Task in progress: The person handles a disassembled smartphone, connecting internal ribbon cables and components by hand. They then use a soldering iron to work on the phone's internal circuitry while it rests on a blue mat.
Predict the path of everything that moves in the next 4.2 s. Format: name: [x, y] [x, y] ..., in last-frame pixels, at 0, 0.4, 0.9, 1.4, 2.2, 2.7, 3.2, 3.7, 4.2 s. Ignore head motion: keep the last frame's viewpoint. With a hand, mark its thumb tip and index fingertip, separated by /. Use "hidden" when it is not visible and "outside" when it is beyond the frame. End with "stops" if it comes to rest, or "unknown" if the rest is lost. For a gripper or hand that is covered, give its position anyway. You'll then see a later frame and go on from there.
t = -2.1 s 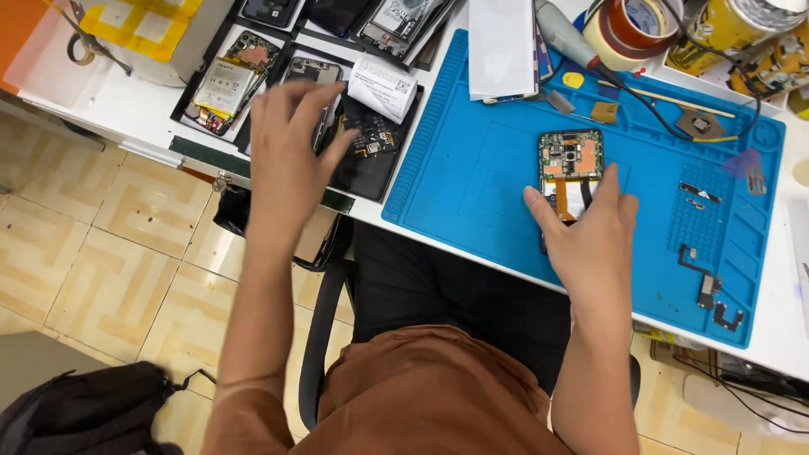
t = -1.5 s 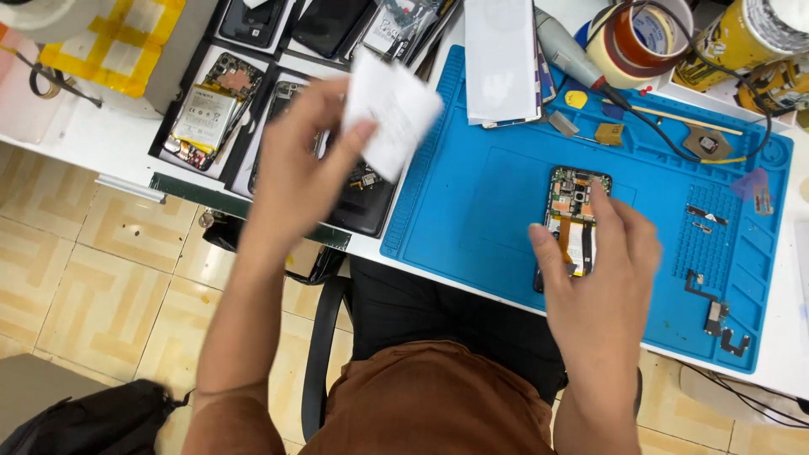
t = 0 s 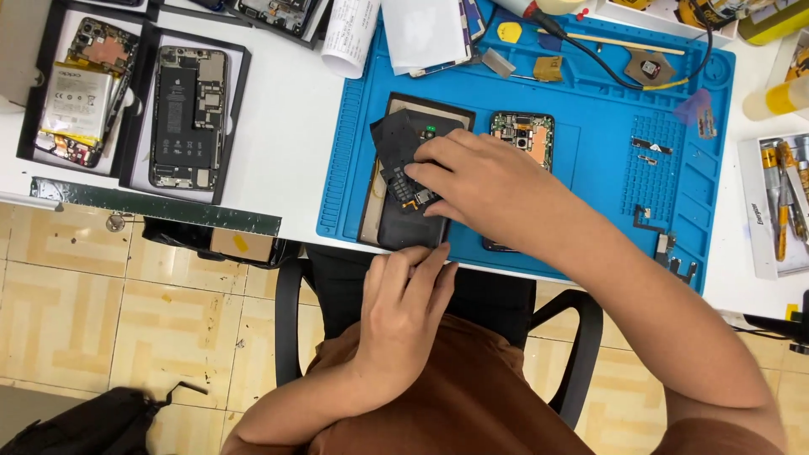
shallow black tray with phone back cover: [412, 183] [423, 159] stops
black motherboard cover with foil flap: [404, 162] [401, 125] [452, 188] [593, 225] [610, 162] [536, 156] [530, 158] stops
opened black smartphone: [521, 149] [521, 149] [521, 149] [521, 149] [521, 149] [542, 119] [540, 122] [535, 128] [538, 131]
left hand: [452, 263]/[447, 247] [384, 199]/[376, 181] [460, 148]/[444, 101] [545, 177]/[510, 90] [506, 221]/[511, 161] [526, 139]/[527, 84] [517, 123]/[523, 100] [512, 127]/[515, 107] [518, 130]/[515, 106]
right hand: [433, 211]/[412, 171] [445, 130]/[433, 115] [492, 196]/[507, 129] [589, 214]/[618, 184] [622, 145]/[623, 137] [566, 133]/[565, 114] [557, 133]/[552, 116] [549, 137]/[543, 124] [558, 143]/[547, 124]

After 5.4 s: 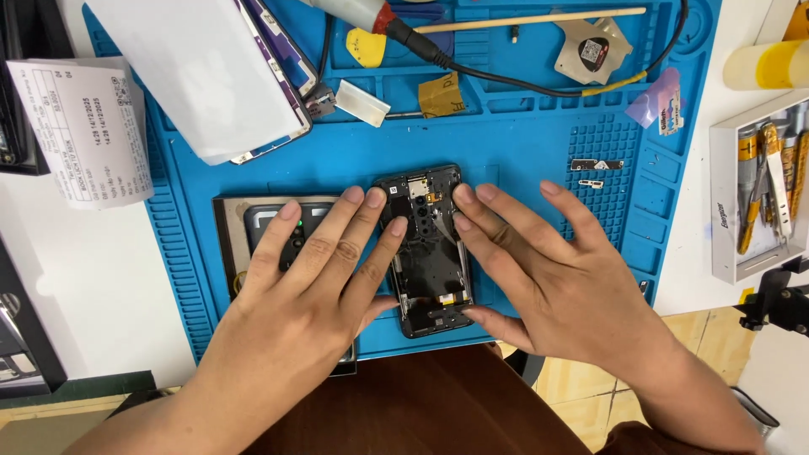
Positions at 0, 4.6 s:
black motherboard cover with foil flap: [425, 234] [398, 238]
right hand: [458, 315]/[458, 217] [258, 346]/[225, 355]

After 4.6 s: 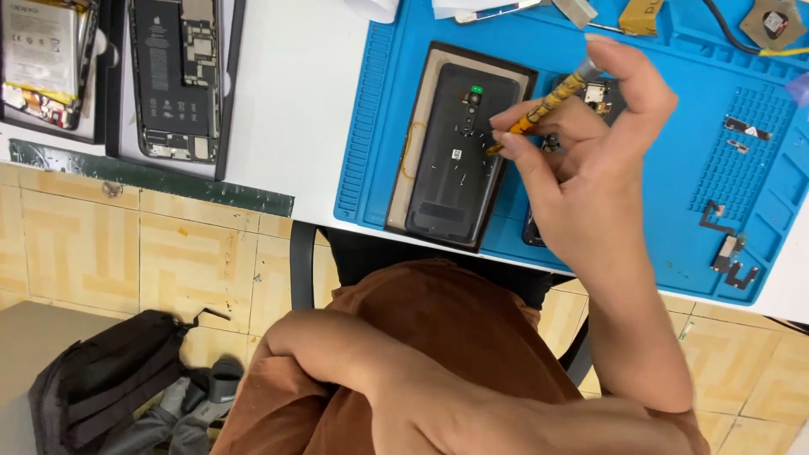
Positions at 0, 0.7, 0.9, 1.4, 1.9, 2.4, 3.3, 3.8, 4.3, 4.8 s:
opened black smartphone: [556, 171] [556, 171] [556, 171] [556, 171] [556, 171] [577, 166] [586, 161] stops
yellow precision screwdriver: [546, 106] [669, 171] [693, 193] [726, 200] [777, 212] [779, 121] [715, 132] [728, 138] [723, 139] [789, 176]
right hand: [510, 136]/[586, 61] [617, 195]/outside [635, 206]/outside [649, 216]/outside [688, 218]/outside [709, 134]/outside [698, 150]/[806, 127] [694, 149]/[802, 128] [673, 148]/[783, 124] [698, 175]/outside

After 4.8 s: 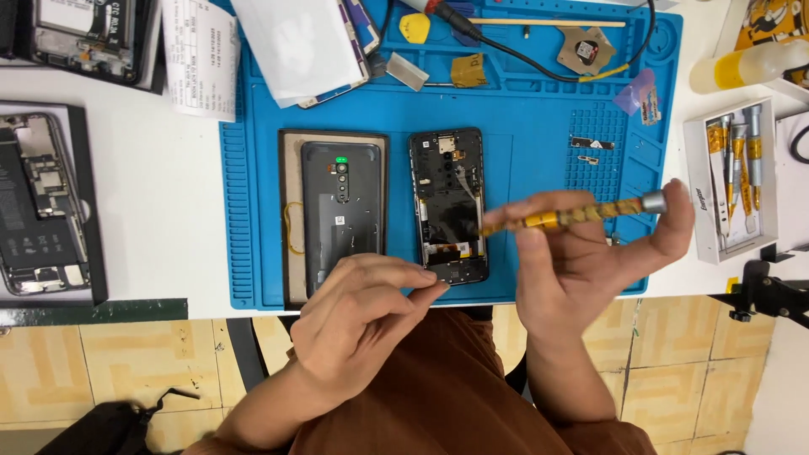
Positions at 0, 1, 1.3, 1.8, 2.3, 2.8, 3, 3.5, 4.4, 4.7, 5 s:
yellow precision screwdriver: [575, 215] [546, 256] [546, 254] [551, 259] [553, 259] [558, 292] [554, 285] [495, 174] [473, 193] stops
left hand: [447, 300]/[412, 304] [451, 294]/[418, 304] [450, 301]/[413, 300] [456, 306]/[432, 288] [449, 303]/[441, 291] [444, 288]/[437, 279] [453, 288]/[435, 266] [444, 252]/[433, 217] [314, 244]/[305, 241] [344, 237]/[333, 228] [341, 240]/[333, 236]
right hand: [520, 216]/[647, 193] [502, 260]/[631, 232] [509, 270]/[638, 218] [520, 277]/[643, 222] [519, 276]/[639, 222] [506, 284]/[647, 295] [513, 276]/[649, 280] [473, 183]/[530, 170] [468, 196]/[514, 191] [474, 202]/[514, 196] [465, 202]/[507, 195]

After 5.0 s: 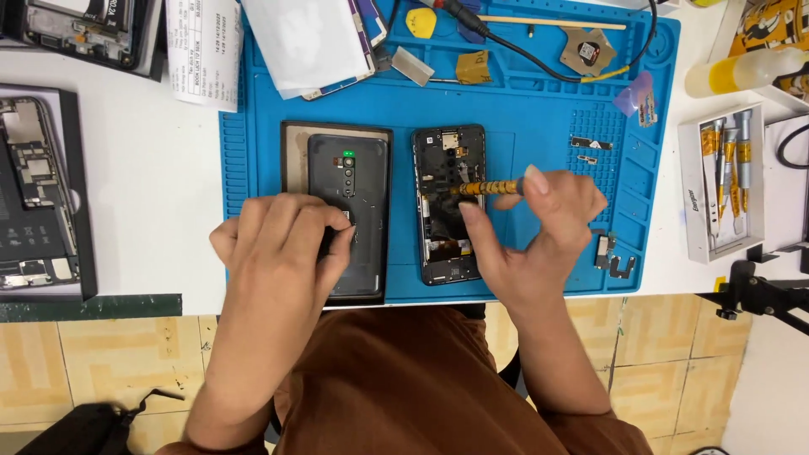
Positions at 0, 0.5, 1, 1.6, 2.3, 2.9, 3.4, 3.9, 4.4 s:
yellow precision screwdriver: [488, 188] [485, 190] [532, 238] [532, 255] [455, 186] [459, 190] [457, 189] [484, 188] [509, 232]
left hand: [347, 233]/[339, 229] [395, 268]/[363, 272] [445, 316]/[398, 332] [444, 287]/[419, 278] [329, 240]/[322, 229] [354, 228]/[352, 224] [368, 249]/[350, 257] [393, 270]/[343, 271] [414, 305]/[336, 317]
right hand: [473, 197]/[520, 189] [464, 188]/[513, 175] [493, 267]/[609, 191] [485, 258]/[613, 236] [439, 197]/[485, 182] [453, 197]/[486, 187] [437, 200]/[484, 183] [455, 197]/[534, 173] [481, 261]/[581, 169]

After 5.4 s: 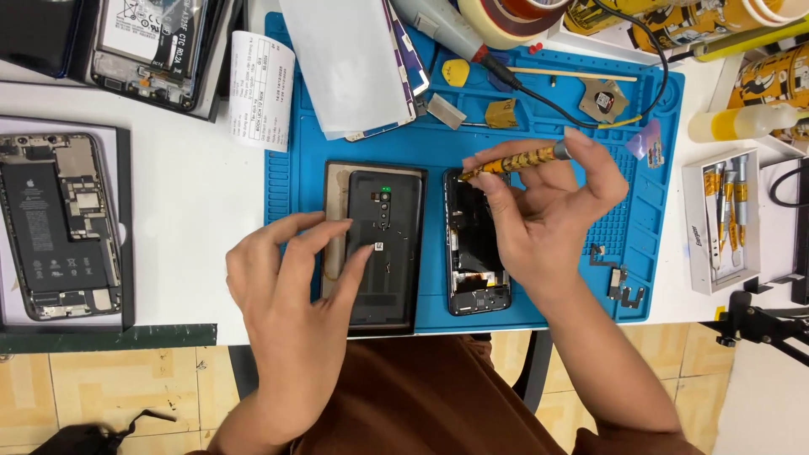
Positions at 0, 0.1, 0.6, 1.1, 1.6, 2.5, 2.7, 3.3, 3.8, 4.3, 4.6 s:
yellow precision screwdriver: [518, 161] [516, 157] [490, 162] [493, 171] [489, 176] [584, 280] [590, 287] [630, 277] [600, 150] [564, 162] [566, 167]
left hand: [366, 249]/[345, 224] [364, 249]/[345, 220] [359, 240]/[348, 217] [384, 232]/[379, 223] [385, 236]/[378, 231] [474, 325]/[435, 355] [476, 323]/[441, 354] [496, 301]/[486, 285] [401, 264]/[387, 242] [386, 260]/[382, 251] [398, 273]/[391, 267]
right hand: [489, 174]/[566, 148] [485, 172]/[552, 147] [465, 174]/[524, 152] [479, 184]/[522, 160] [471, 181]/[513, 155] [543, 297]/[669, 252] [543, 297]/[678, 267] [567, 265]/[735, 284] [560, 162]/[651, 135] [551, 175]/[614, 153] [557, 171]/[608, 148]

